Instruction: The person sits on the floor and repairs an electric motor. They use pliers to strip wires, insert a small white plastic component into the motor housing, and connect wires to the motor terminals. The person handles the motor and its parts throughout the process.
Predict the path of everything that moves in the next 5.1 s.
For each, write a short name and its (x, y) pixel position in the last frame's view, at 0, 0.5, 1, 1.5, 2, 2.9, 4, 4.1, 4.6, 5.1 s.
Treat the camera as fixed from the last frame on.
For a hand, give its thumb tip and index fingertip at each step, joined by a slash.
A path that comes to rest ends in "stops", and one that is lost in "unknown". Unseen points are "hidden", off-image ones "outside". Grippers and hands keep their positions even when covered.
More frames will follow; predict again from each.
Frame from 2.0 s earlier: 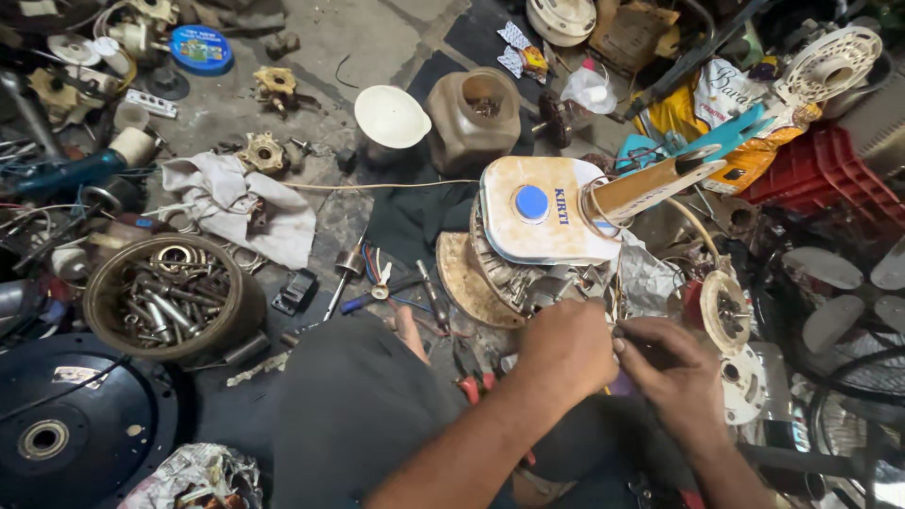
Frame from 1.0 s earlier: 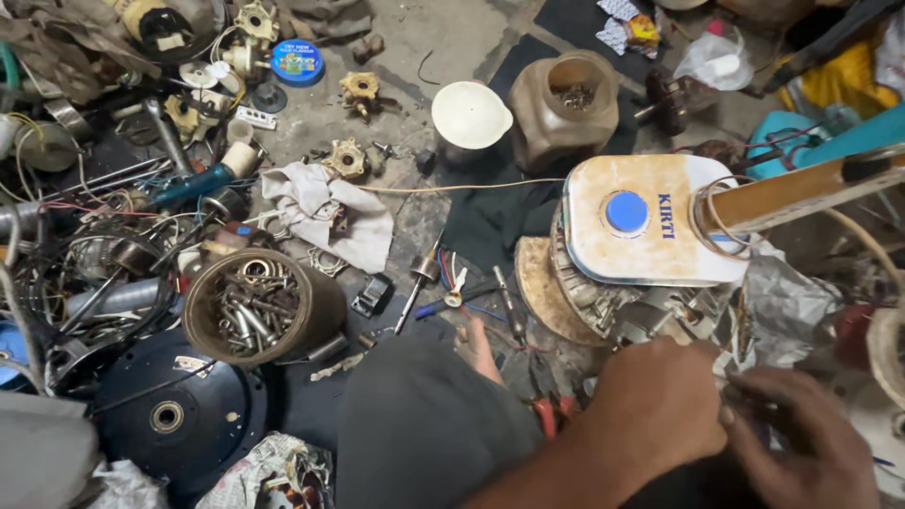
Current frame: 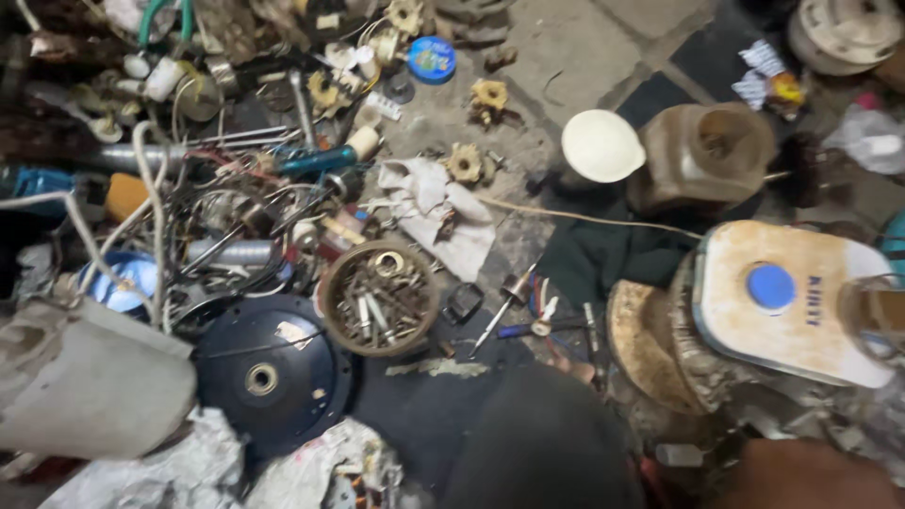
metal fan motor: hidden hidden hidden (820, 427) (866, 432) (876, 428) (854, 434) (880, 426) (828, 418) (836, 416)
white plastic gearbox piece: hidden hidden hidden (893, 508) (823, 457) (834, 416) (836, 406) (831, 403) (825, 397) (839, 381)

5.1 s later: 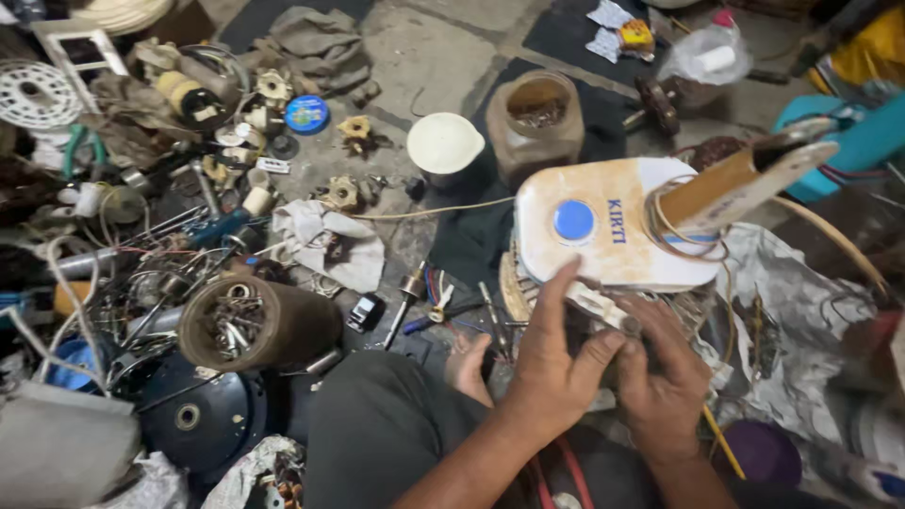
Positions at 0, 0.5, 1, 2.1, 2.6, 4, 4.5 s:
metal fan motor: (605, 339) (608, 338) (605, 347) (622, 344) (633, 327) (661, 341) (660, 340)
white plastic gearbox piece: (601, 307) (609, 305) (607, 314) (610, 304) (626, 292) (663, 313) (664, 306)
left hand: (611, 334)/(579, 272) (603, 327)/(587, 265) (603, 334)/(600, 296) (629, 342)/(619, 300) (641, 338)/(621, 310) (649, 370)/(636, 317) (593, 366)/(583, 316)
right hand: (628, 335)/(626, 305) (628, 332)/(633, 303) (623, 334)/(622, 307) (643, 354)/(643, 298) (623, 327)/(644, 278) (658, 303)/(688, 268) (650, 302)/(679, 268)

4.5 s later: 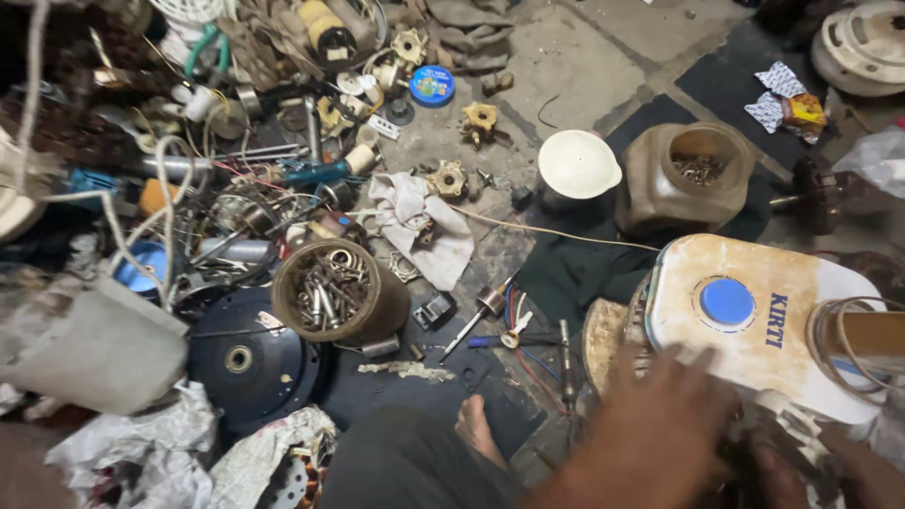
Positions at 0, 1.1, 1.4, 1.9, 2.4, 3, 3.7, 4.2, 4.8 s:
metal fan motor: (775, 460) (723, 446) (734, 448) hidden hidden (746, 446) (783, 444) (789, 432) (789, 435)
white plastic gearbox piece: (792, 424) (736, 424) (746, 423) hidden hidden (740, 408) (767, 395) (769, 366) (783, 375)
white stained rag: (421, 228) (421, 228) (436, 240) (389, 190) (400, 217) stops
small metal pin: hidden hidden hidden hidden hidden hidden hidden (849, 440) (824, 414)
left hand: (692, 460)/(694, 403) (390, 177)/(390, 175) (431, 207)/(429, 202) (422, 233)/(421, 231) (450, 266)/(447, 264) (489, 246)/(498, 234) (798, 471)/(792, 457) (820, 443)/(815, 427) (804, 423)/(807, 404)
right hand: (778, 415)/(823, 389) (766, 430)/(806, 403) (766, 433)/(807, 407) unknown

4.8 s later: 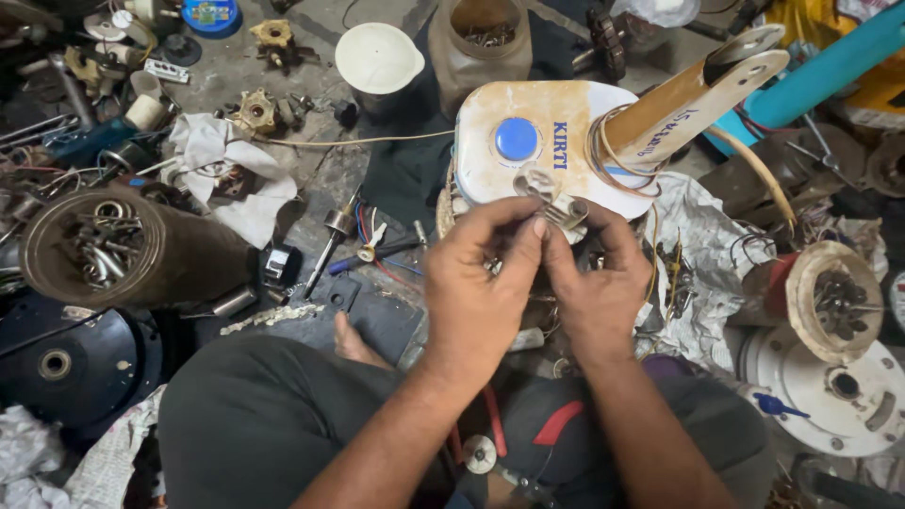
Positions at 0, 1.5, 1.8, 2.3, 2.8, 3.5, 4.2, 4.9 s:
metal fan motor: (566, 252) (581, 248) (580, 250) (582, 251) (583, 252) (562, 245) (563, 263) (586, 237)
white plastic gearbox piece: (552, 201) (570, 214) (569, 217) (530, 181) (538, 186) (547, 204) (572, 205) (575, 204)
left hand: (539, 226)/(538, 208) (563, 237)/(561, 200) (567, 236)/(563, 199) (598, 240)/(603, 215) (576, 259)/(601, 225) (508, 207)/(508, 193) (561, 186)/(563, 170) (568, 226)/(546, 202)
right hand: (550, 232)/(575, 207) (556, 234)/(572, 207) (562, 237)/(571, 206) (590, 231)/(579, 207) (560, 242)/(576, 208) (544, 230)/(573, 204) (572, 221)/(579, 190) (569, 225)/(584, 190)

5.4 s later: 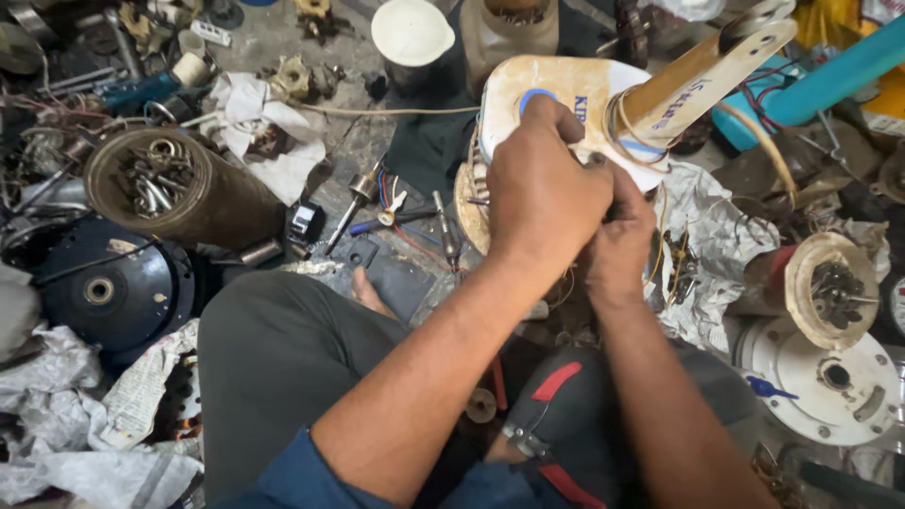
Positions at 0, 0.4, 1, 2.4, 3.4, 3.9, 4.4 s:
metal fan motor: (588, 203) (583, 202) (593, 205) (590, 193) (599, 187) (603, 193) (608, 200)
white plastic gearbox piece: (581, 163) (578, 161) (590, 179) (581, 146) (590, 134) (589, 128) (590, 120)
left hand: (592, 164)/(565, 140) (558, 107)/(568, 98) (577, 95)/(589, 87) (553, 93)/(558, 76) (595, 172)/(576, 139) (597, 167)/(585, 133) (604, 170)/(594, 154)
right hand: (574, 194)/(591, 162) (572, 187)/(588, 160) (567, 195)/(591, 175) (574, 177)/(597, 174) (588, 176)/(603, 178) (588, 180)/(602, 179) (594, 172)/(601, 174)

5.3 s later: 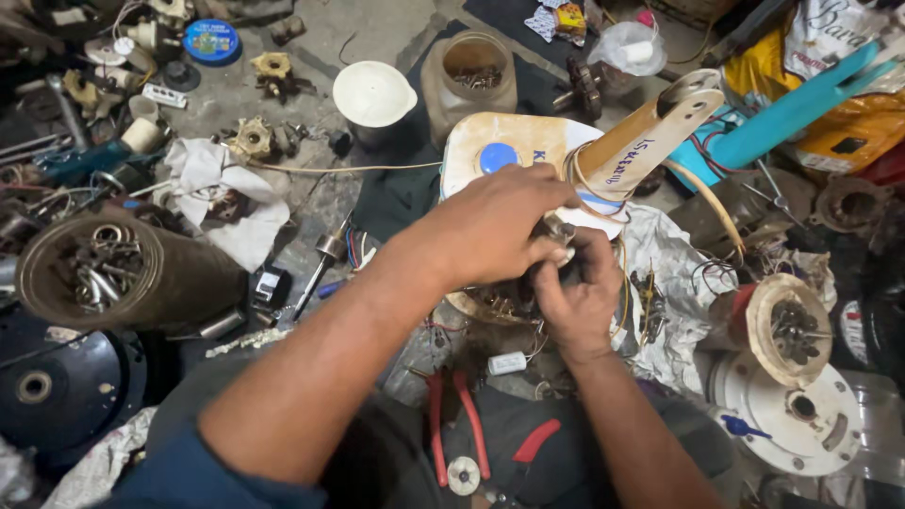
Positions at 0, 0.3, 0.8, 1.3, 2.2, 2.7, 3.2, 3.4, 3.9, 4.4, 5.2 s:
metal fan motor: (554, 269) (553, 275) (542, 282) (582, 306) (581, 305) (571, 300) (561, 294) (547, 289) (541, 288) (554, 280) (537, 367)
white plastic gearbox piece: (557, 238) (547, 247) (517, 261) (564, 262) (563, 268) (548, 260) (534, 251) (523, 247) (507, 238) (560, 231) (606, 282)
left hand: (554, 258)/(568, 199) (545, 257)/(540, 222) (519, 275)/(517, 252) (557, 303)/(557, 278) (555, 311)/(556, 283) (537, 290)/(549, 261) (550, 268)/(548, 237) (535, 265)/(538, 240) (526, 263)/(525, 225) (440, 302)/(428, 264) (567, 450)/(515, 321)
right hand: (541, 257)/(558, 236) (532, 270)/(549, 233) (521, 310)/(562, 266) (577, 310)/(600, 305) (586, 314)/(583, 317) (588, 308)/(589, 311) (542, 357)/(581, 317) (524, 325)/(604, 273) (512, 313)/(581, 265) (540, 289)/(578, 266) (599, 357)/(551, 338)

